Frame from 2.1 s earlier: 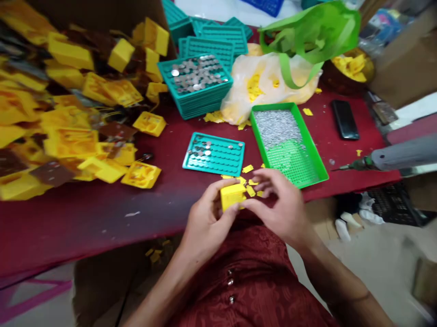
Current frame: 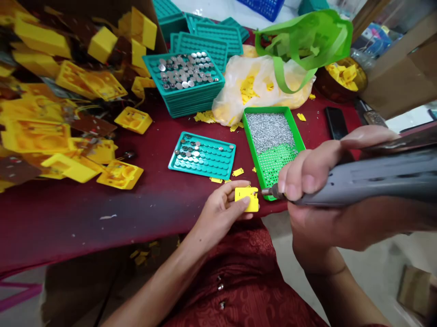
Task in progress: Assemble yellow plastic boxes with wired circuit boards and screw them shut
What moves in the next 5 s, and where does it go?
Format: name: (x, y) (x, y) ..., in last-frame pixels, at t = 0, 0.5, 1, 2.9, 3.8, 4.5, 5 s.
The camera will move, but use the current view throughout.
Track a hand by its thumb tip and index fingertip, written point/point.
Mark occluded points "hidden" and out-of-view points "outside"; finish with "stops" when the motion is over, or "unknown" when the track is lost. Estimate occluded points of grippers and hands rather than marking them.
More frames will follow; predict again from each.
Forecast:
grey electric screwdriver: (362, 180) (340, 184) (327, 181) hidden hidden (291, 204) (291, 204)
yellow plastic box with wired circuit board: (120, 175) (120, 175) (120, 175) (120, 175) (183, 211) (101, 216) (123, 210)
left hand: (256, 196)/(251, 185) (257, 197)/(253, 188) (258, 200)/(255, 189) (109, 274)/(127, 272) (71, 211)/(52, 183) (88, 221)/(105, 210) (108, 204)/(130, 205)

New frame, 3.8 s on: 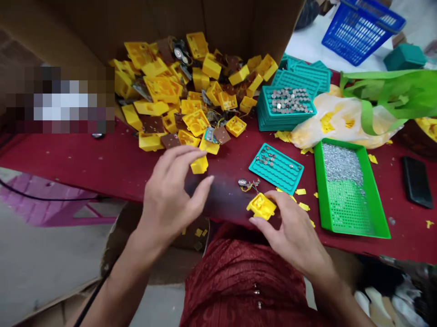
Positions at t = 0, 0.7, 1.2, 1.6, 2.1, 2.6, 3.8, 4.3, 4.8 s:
yellow plastic box with wired circuit board: (262, 206) (207, 187) (222, 188) (218, 184) (198, 178) (232, 203) (255, 200) (246, 205) (240, 215)
left hand: (208, 178)/(210, 157) (208, 188)/(208, 184) (223, 181)/(224, 186) (215, 171)/(224, 181) (214, 174)/(209, 170) (228, 193)/(242, 196) (258, 196)/(265, 191) (265, 207)/(255, 196) (252, 219)/(256, 211)
right hand: (254, 217)/(262, 197) (240, 189)/(235, 186) (253, 189)/(248, 184) (251, 178)/(246, 176) (225, 145)/(218, 145) (238, 169)/(231, 170) (265, 204)/(257, 204) (281, 200)/(276, 192) (259, 208)/(255, 188)

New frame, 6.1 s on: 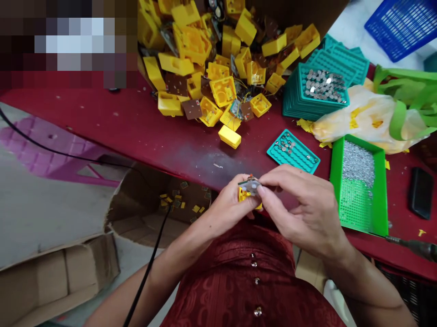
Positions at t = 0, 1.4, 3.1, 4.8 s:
grey electric screwdriver: (420, 249) (420, 249) outside hidden
yellow plastic box with wired circuit board: (250, 193) (263, 203) (305, 200) (313, 197)
left hand: (268, 196)/(259, 189) (270, 216)/(273, 189) (317, 199)/(310, 187) (320, 198)/(317, 187)
right hand: (261, 188)/(254, 189) (278, 207)/(269, 210) outside unknown

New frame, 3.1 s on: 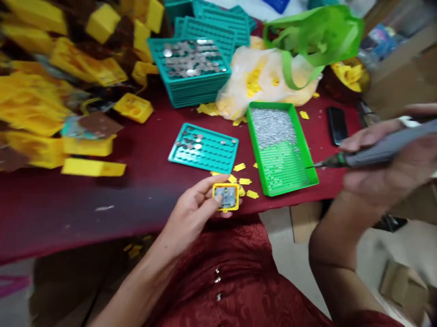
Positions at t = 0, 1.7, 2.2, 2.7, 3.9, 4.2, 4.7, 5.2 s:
grey electric screwdriver: (386, 150) hidden (436, 155) (348, 167) stops
yellow plastic box with wired circuit board: (225, 196) (234, 188) (236, 193) (225, 198) (213, 198) (212, 198) (211, 195) (210, 193)
left hand: (232, 191)/(232, 177) (236, 188)/(238, 174) (236, 190)/(238, 178) (228, 197)/(231, 182) (214, 204)/(217, 182) (222, 210)/(217, 184) (218, 207)/(217, 176) (220, 210)/(214, 172)

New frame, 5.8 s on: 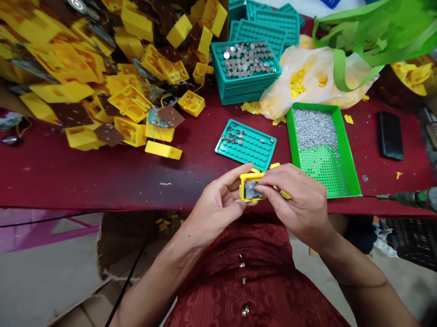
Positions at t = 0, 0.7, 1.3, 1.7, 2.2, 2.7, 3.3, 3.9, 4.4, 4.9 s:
grey electric screwdriver: (418, 198) (418, 198) (418, 198) (418, 198) (418, 198) outside outside (432, 188) outside outside
yellow plastic box with wired circuit board: (252, 186) (253, 188) (254, 187) (251, 186) (253, 189) (263, 189) (286, 195) (287, 196) (293, 200) (299, 203)
left hand: (256, 202)/(256, 167) (260, 200)/(256, 172) (262, 202)/(257, 169) (259, 193)/(254, 168) (256, 186)/(254, 168) (274, 184)/(266, 169) (296, 194)/(288, 178) (297, 199)/(290, 179) (305, 202)/(306, 185) (312, 208)/(323, 197)
right hand: (259, 187)/(259, 192) (265, 183)/(265, 188) (264, 184)/(261, 192) (264, 189)/(253, 191) (270, 190)/(268, 180) outside unknown

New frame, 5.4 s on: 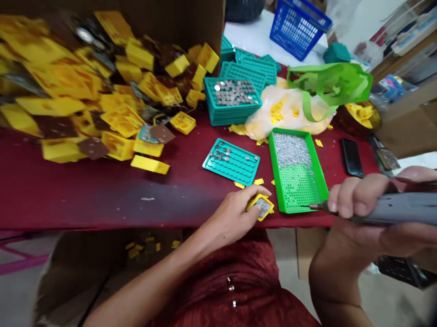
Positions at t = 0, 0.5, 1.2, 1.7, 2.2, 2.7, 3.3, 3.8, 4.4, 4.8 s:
grey electric screwdriver: (389, 208) (372, 192) stops
yellow plastic box with wired circuit board: (261, 207) (218, 182) (217, 183) (220, 184) (212, 182) (215, 189) (216, 187) (214, 186) stops
silver button battery: (247, 157) (247, 157) (247, 157) (247, 157) (247, 157) (237, 166) (220, 180) (213, 180) hidden hidden
left hand: (260, 204)/(269, 196) (226, 189)/(227, 176) (221, 181)/(220, 167) (221, 183)/(220, 169) (220, 179)/(217, 164) (211, 179)/(221, 172) (214, 180)/(219, 173) (208, 179)/(217, 172) (216, 182)/(221, 173) (213, 181)/(218, 172)
right hand: outside/(400, 174) (275, 170)/(265, 165) (266, 145)/(261, 145) (255, 152)/(250, 154) (252, 155)/(245, 158) (246, 161)/(243, 164) (225, 178)/(221, 180) (229, 178)/(221, 177) (223, 184)/(221, 187) (219, 184)/(214, 183)

